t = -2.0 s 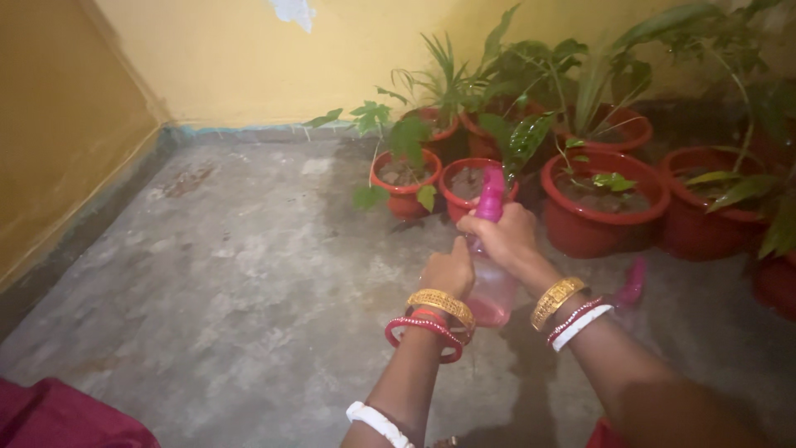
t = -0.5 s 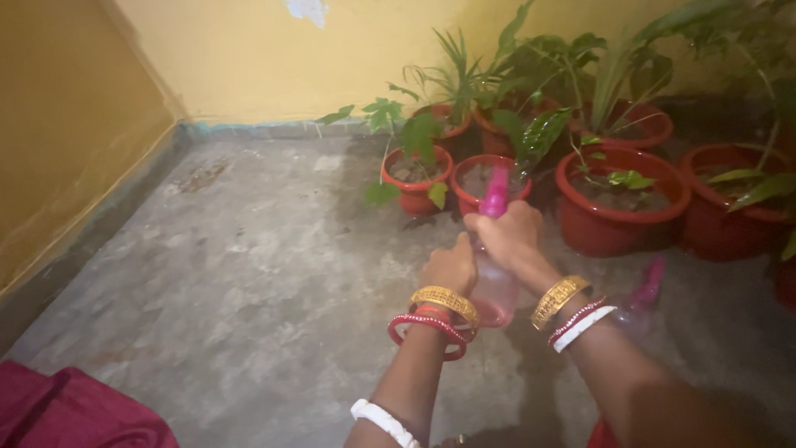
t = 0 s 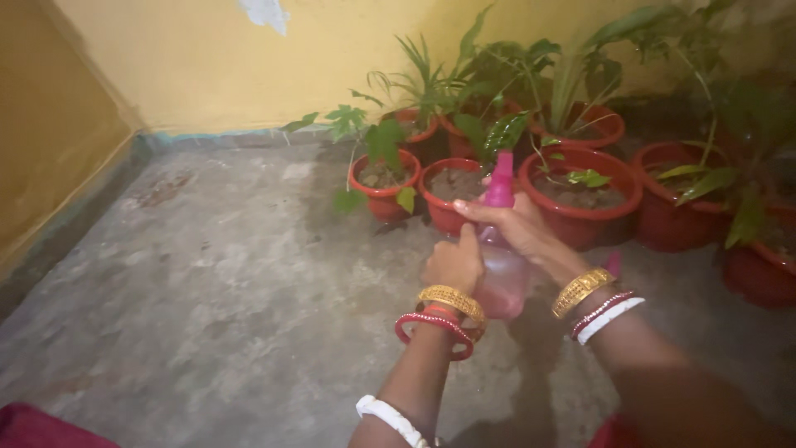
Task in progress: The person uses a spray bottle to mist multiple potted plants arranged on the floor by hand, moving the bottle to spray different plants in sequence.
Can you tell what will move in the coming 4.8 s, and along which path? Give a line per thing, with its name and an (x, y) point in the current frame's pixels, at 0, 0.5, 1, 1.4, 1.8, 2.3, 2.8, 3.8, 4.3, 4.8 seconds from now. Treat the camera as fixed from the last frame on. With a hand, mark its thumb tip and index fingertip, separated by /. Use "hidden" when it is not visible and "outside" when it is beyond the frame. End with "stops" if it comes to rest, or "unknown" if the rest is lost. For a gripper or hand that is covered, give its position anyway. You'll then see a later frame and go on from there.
pink spray bottle: (501, 249) (536, 254) (544, 256) (550, 259) (557, 263) (566, 265) (576, 266) (603, 269) (600, 268) (618, 274)
left hand: (468, 223)/(459, 253) (509, 234)/(507, 239) (513, 228)/(501, 254) (518, 227)/(508, 251) (527, 232)/(516, 254) (538, 234)/(519, 258) (548, 237)/(539, 261) (572, 233)/(554, 258) (570, 235)/(552, 258) (588, 238)/(569, 263)
right hand: (458, 205)/(470, 214) (504, 217)/(512, 215) (516, 216)/(536, 212) (524, 217)/(542, 214) (531, 219)/(555, 214) (542, 221)/(555, 224) (552, 223)/(587, 212) (581, 219)/(597, 221) (579, 221)/(601, 216) (602, 225)/(622, 223)

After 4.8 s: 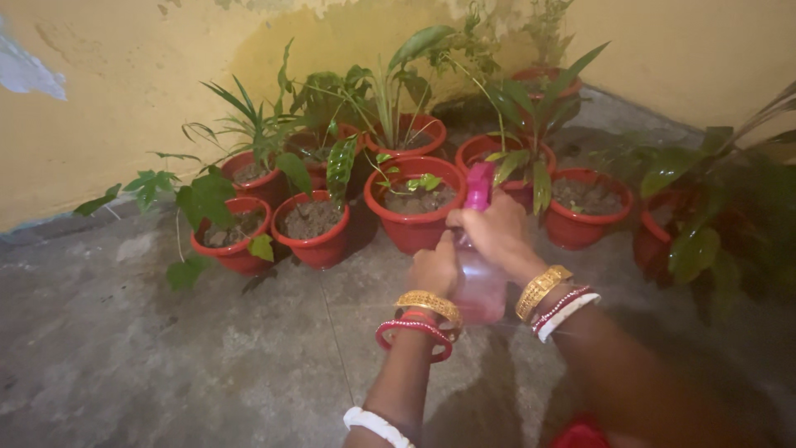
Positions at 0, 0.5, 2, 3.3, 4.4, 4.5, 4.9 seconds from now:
pink spray bottle: (478, 255) (496, 255) (554, 249) (607, 243) (757, 288) (768, 291) (780, 301)
left hand: (446, 232)/(440, 257) (466, 232)/(459, 254) (523, 240)/(523, 229) (578, 220)/(551, 243) (711, 280)/(707, 273) (728, 270)/(720, 275) (741, 266)/(705, 291)
right hand: (452, 219)/(467, 212) (471, 218)/(493, 203) (536, 209)/(548, 215) (602, 199)/(613, 197) (773, 230)/(789, 233) (779, 241)/(776, 247) outside/(793, 252)

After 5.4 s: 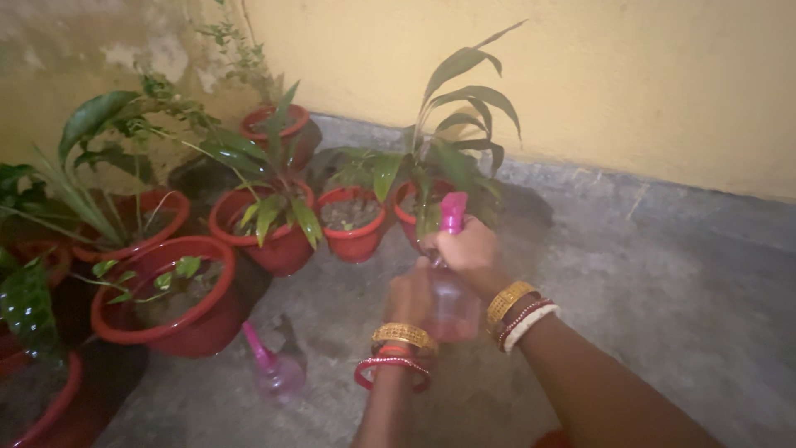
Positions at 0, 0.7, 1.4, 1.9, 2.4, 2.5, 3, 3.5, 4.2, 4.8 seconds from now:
pink spray bottle: (453, 275) (384, 284) (303, 316) (256, 348) (206, 392) (198, 401) (180, 416) (171, 421) (181, 410) (193, 409)
left hand: (422, 257)/(425, 278) (355, 267)/(350, 288) (274, 316)/(275, 309) (214, 340)/(221, 369) (158, 389)/(180, 416) (145, 401)/(168, 415) (120, 425)/outside (117, 430)/(153, 443) (133, 413)/(154, 437) (143, 402)/(139, 442)
right hand: (429, 240)/(435, 236) (347, 252)/(362, 245) (253, 289)/(273, 285) (189, 327)/(229, 302) (126, 389)/(160, 378) (121, 395)/(151, 386) (93, 409)/(126, 394) (86, 417)/(117, 402) (88, 414)/(92, 366) (100, 416)/(103, 378)

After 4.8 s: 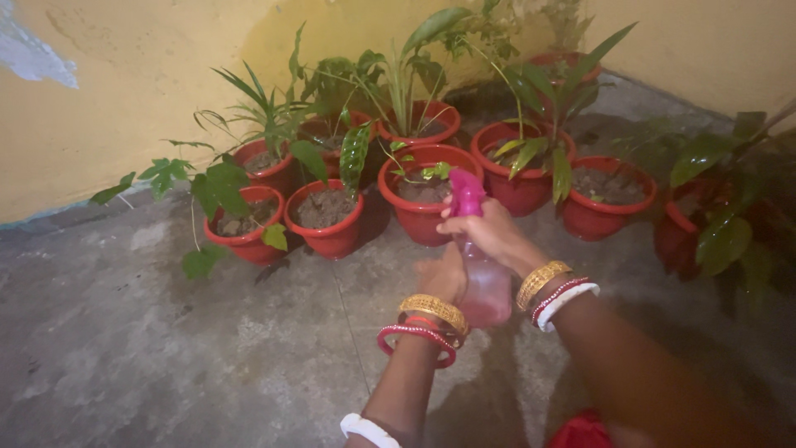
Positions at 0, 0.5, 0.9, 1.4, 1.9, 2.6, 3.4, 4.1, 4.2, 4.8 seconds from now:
pink spray bottle: (479, 259) (475, 260) (471, 261) (445, 260) (409, 263) (361, 275) (289, 289) (261, 302) (259, 303) (255, 302)
left hand: (453, 236)/(427, 262) (448, 240)/(445, 265) (442, 247)/(438, 270) (417, 243)/(406, 265) (377, 248)/(361, 278) (327, 266)/(310, 297) (248, 288)/(243, 322) (219, 308)/(215, 337) (215, 307)/(219, 335) (211, 311)/(210, 342)
right hand: (442, 227)/(445, 206) (445, 227)/(449, 214) (438, 226)/(446, 213) (410, 227)/(415, 211) (367, 234)/(372, 209) (315, 247)/(320, 219) (235, 262)/(237, 242) (206, 278)/(217, 255) (201, 282)/(212, 254) (201, 284)/(222, 249)

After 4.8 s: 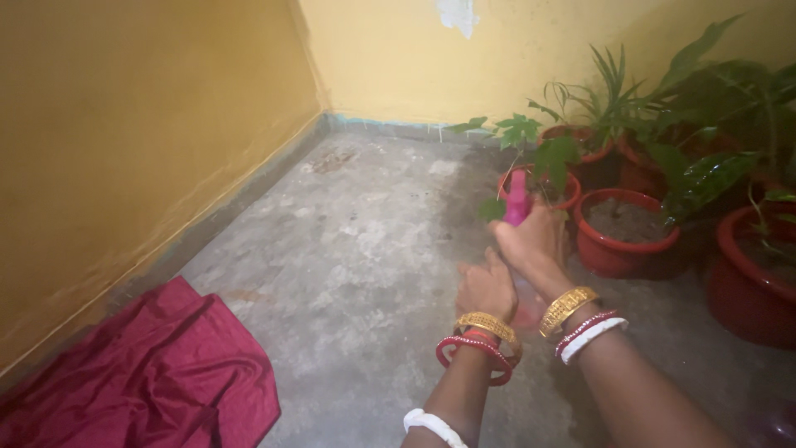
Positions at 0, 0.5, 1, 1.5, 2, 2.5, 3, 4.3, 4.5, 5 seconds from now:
pink spray bottle: (522, 263) (588, 263) (631, 280) (669, 298) (728, 324) (773, 349) (789, 358) outside outside outside
left hand: (491, 249)/(471, 270) (567, 247)/(531, 254) (609, 260)/(568, 271) (641, 276)/(599, 286) (697, 295)/(680, 311) (742, 314)/(720, 327) (754, 319)/(720, 335) outside/(784, 365) outside outside
right hand: (496, 225)/(522, 207) (576, 215)/(600, 211) (621, 228)/(643, 223) (655, 246)/(681, 246) (723, 268)/(752, 278) (768, 286)/outside (776, 294)/outside outside outside outside

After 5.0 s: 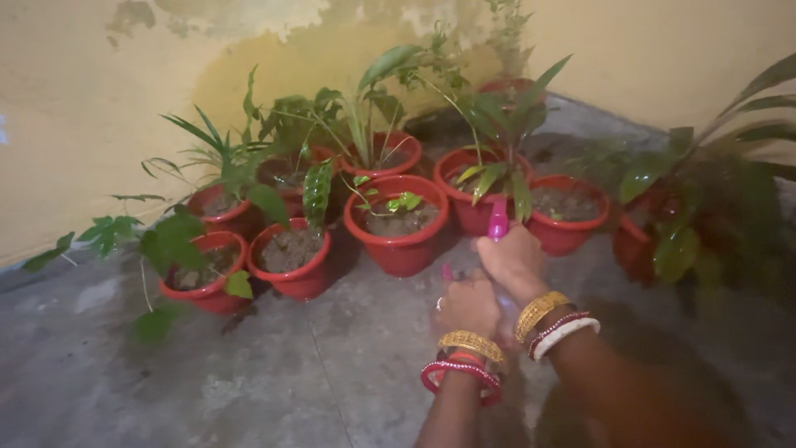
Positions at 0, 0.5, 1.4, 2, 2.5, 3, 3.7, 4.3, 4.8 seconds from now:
pink spray bottle: (502, 285) (511, 278) (522, 277) (556, 268) (585, 270) (632, 277) (666, 284) (693, 279) (712, 271)
left hand: (478, 270)/(473, 289) (487, 264)/(481, 284) (501, 281)/(499, 273) (537, 256)/(529, 270) (562, 255)/(542, 276) (606, 257)/(592, 278) (636, 282)/(631, 277) (662, 285)/(655, 283) (682, 255)/(657, 277)
right hand: (476, 243)/(496, 235) (488, 234)/(514, 224) (507, 233)/(522, 236) (546, 225)/(549, 227) (573, 224)/(585, 229) (623, 232)/(632, 241) (660, 232)/(672, 237) (694, 225)/(701, 233) (685, 219)/(696, 232)

